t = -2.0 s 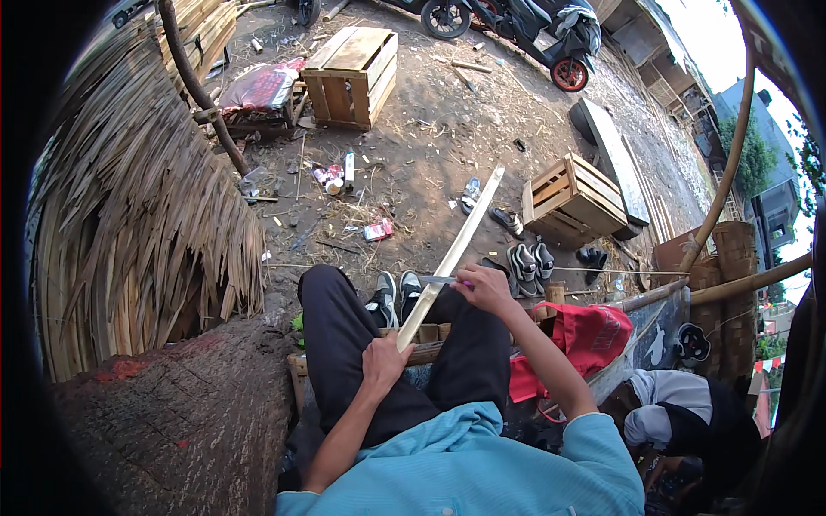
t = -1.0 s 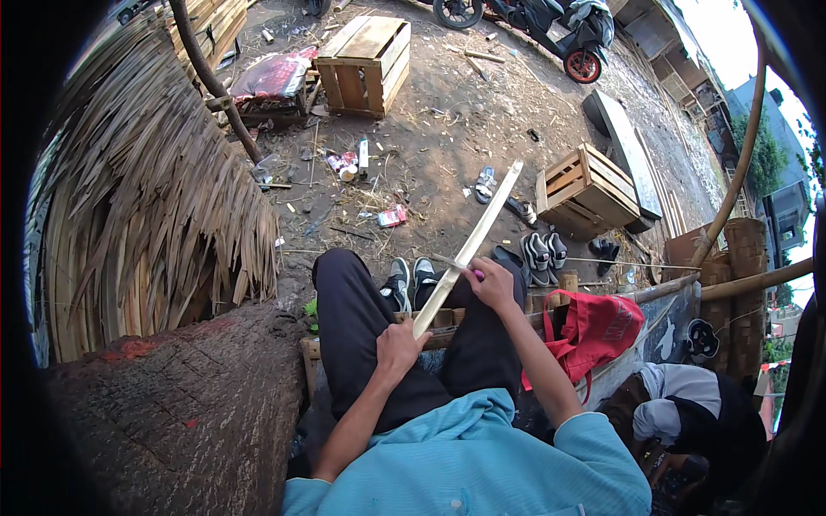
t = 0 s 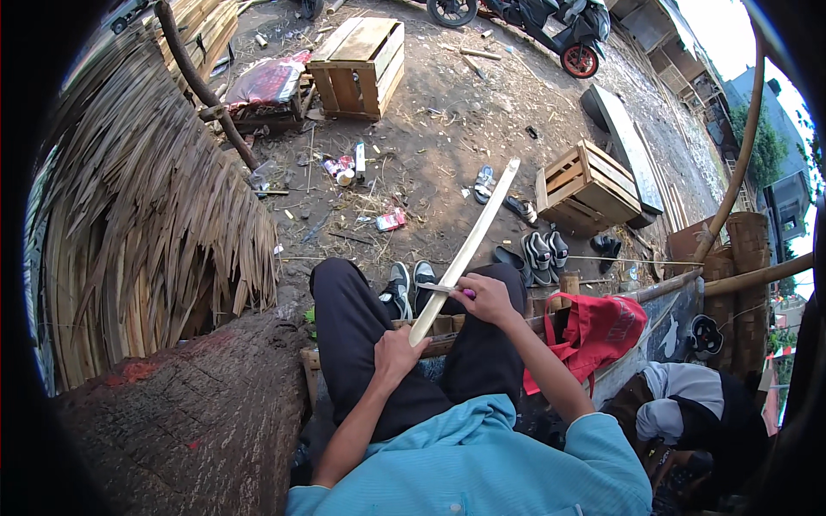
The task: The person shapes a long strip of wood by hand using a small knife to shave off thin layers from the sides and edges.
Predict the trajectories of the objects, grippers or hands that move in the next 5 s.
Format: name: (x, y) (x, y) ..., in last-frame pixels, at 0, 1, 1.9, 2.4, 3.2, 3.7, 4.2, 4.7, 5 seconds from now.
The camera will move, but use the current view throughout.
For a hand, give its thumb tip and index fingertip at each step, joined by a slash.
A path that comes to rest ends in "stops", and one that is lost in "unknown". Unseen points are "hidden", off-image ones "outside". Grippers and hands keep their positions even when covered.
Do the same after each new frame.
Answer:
small knife with pink handle: (452, 292) (484, 250) (486, 252) (491, 250) (467, 269) (461, 272) (463, 265) (460, 293) (456, 293)
right hand: (455, 290)/(464, 288) (481, 257)/(491, 258) (482, 254)/(491, 256) (486, 251)/(497, 252) (469, 266)/(478, 263) (461, 269)/(470, 266) (459, 270)/(470, 267) (456, 296)/(467, 294) (457, 290)/(468, 290)

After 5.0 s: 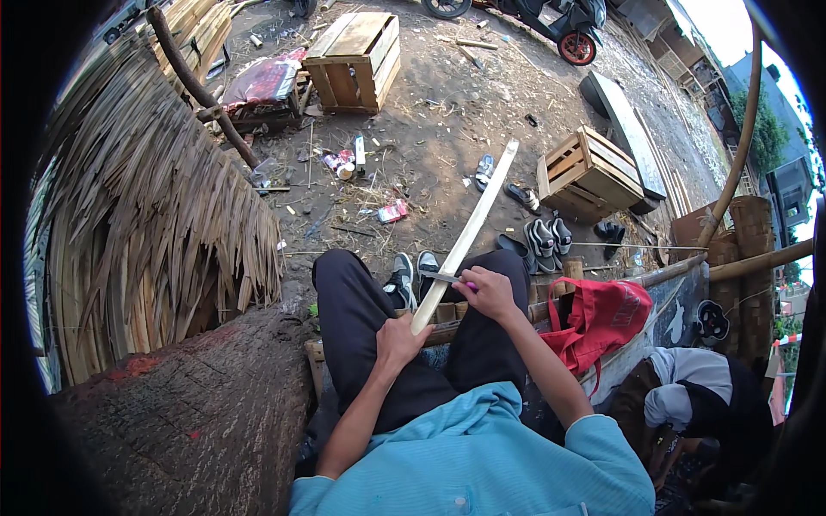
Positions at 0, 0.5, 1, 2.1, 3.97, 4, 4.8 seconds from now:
small knife with pink handle: (458, 280) (468, 266) (450, 277) (459, 272) (451, 280) (452, 279) (466, 267)

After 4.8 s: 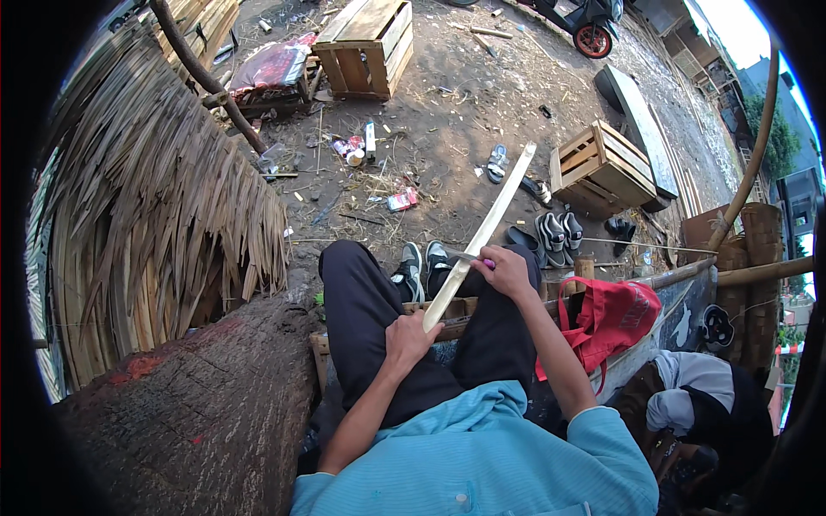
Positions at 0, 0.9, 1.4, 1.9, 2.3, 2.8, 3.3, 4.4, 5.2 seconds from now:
long pale wood strip: (480, 241) (464, 242) (462, 239) (462, 244) stops
small knife with pink handle: (476, 261) (449, 301) (468, 269) (441, 302) (463, 281) (458, 283) (441, 305) (442, 301) (444, 296)
left hand: (442, 321)/(422, 318) (437, 314)/(421, 312) (435, 314)/(422, 313) (438, 317)/(420, 313) (439, 317)/(419, 316) (439, 317)/(420, 309) (438, 317)/(420, 310) (440, 319)/(416, 316) (423, 303)/(413, 307)
right hand: (472, 260)/(483, 258) (455, 298)/(466, 297) (468, 274)/(478, 276) (445, 303)/(456, 301) (464, 279)/(473, 283) (464, 278)/(468, 285) (448, 298)/(451, 303) (446, 300)/(447, 305) (448, 290)/(453, 298)

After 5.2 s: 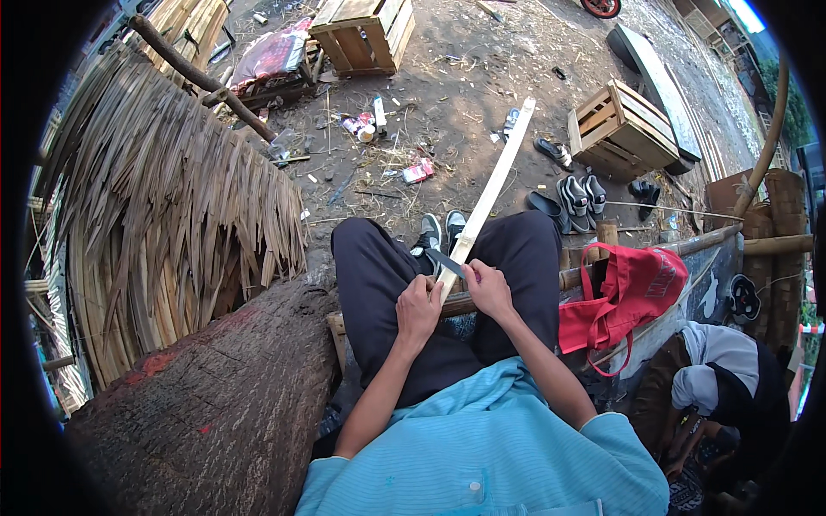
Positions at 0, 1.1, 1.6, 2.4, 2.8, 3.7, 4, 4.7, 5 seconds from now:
long pale wood strip: (479, 218) (545, 187) (751, 121) (738, 138) (638, 168) (532, 62) (525, 93) (508, 147) (507, 196)
small knife with pink handle: (461, 270) (606, 225) (605, 292) (664, 298) (685, 363) (596, 276) (571, 271) (529, 260) (500, 267)
left hand: (439, 278)/(429, 283) (544, 218)/(523, 205) (741, 142)/(729, 126) unknown
right hand: (464, 263)/(470, 271) (589, 224)/(595, 228) (614, 308)/(598, 265) (660, 309)/(647, 263) (674, 344)/(672, 346) (564, 282)/(578, 297) (546, 273)/(556, 283) (524, 268)/(527, 270) (515, 274)/(512, 274)

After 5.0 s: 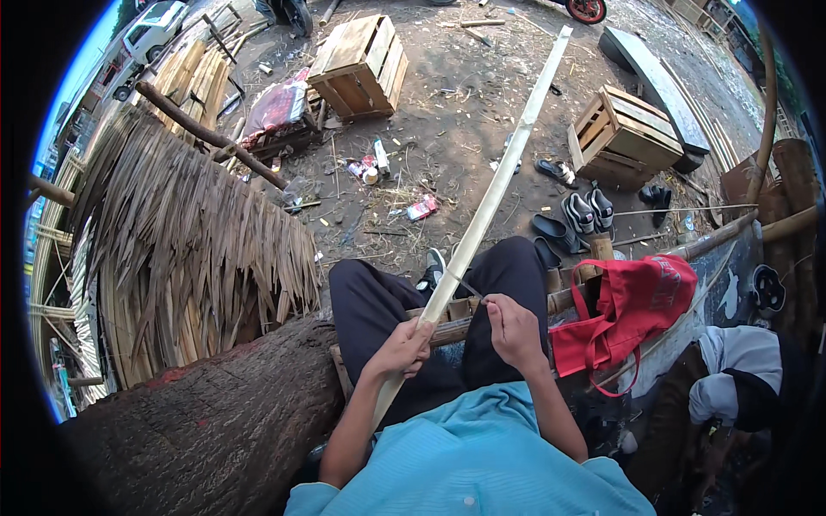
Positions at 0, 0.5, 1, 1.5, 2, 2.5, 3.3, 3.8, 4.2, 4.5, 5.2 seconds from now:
long pale wood strip: (480, 223) (468, 249) (473, 239) (448, 239) (444, 230) (434, 229) (446, 234) (444, 242) (459, 238) (455, 241) (452, 228)
small knife with pink handle: (476, 293) (438, 347) (455, 317) (442, 310) (436, 325) (429, 336) (427, 331) (435, 332) (424, 335) (459, 272) (425, 330)
left hand: (433, 316)/(434, 330) (418, 350)/(425, 370) (421, 357)/(425, 376) (414, 348)/(419, 365) (415, 343)/(422, 360) (415, 339)/(422, 356) (429, 345)/(428, 349) stops
right hand: (490, 299)/(490, 298) (451, 340)/(462, 334) (461, 322)/(471, 317) (453, 304)/(466, 302) (443, 312)/(456, 306) (437, 333)/(450, 326) (435, 336)/(453, 330) (442, 331)/(459, 324) (434, 336)/(449, 326) (452, 295)/(471, 294) (436, 329)/(451, 321)

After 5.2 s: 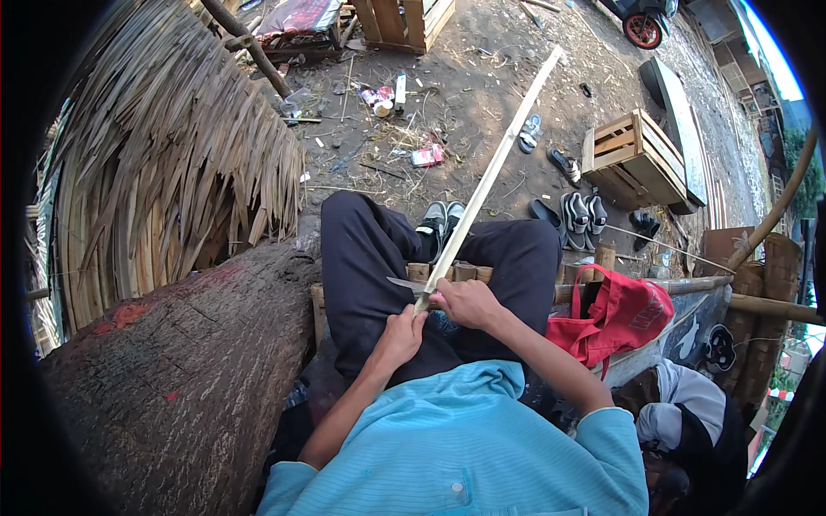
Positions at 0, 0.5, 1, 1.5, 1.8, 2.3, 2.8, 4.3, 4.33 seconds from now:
long pale wood strip: (481, 192) (487, 198) (478, 219) (450, 222) (442, 222) (446, 223) (457, 222) (451, 223) (449, 226)
small knife with pink handle: (422, 289) (436, 263) (485, 244) (424, 292) (433, 279) (434, 279) (475, 235) (436, 282) (435, 283)
left hand: (424, 309)/(416, 312) (427, 309)/(418, 313) (430, 308)/(423, 313) (422, 296)/(422, 310) (414, 289)/(417, 306) (418, 293)/(418, 309) (416, 306)/(415, 321) (423, 300)/(419, 311) (422, 300)/(418, 311)
right hand: (435, 292)/(450, 286) (446, 263)/(460, 263) (486, 243)/(490, 253) (437, 294)/(446, 299) (440, 285)/(450, 290) (438, 285)/(452, 288) (473, 240)/(479, 249) (440, 288)/(454, 288) (438, 288)/(453, 289)

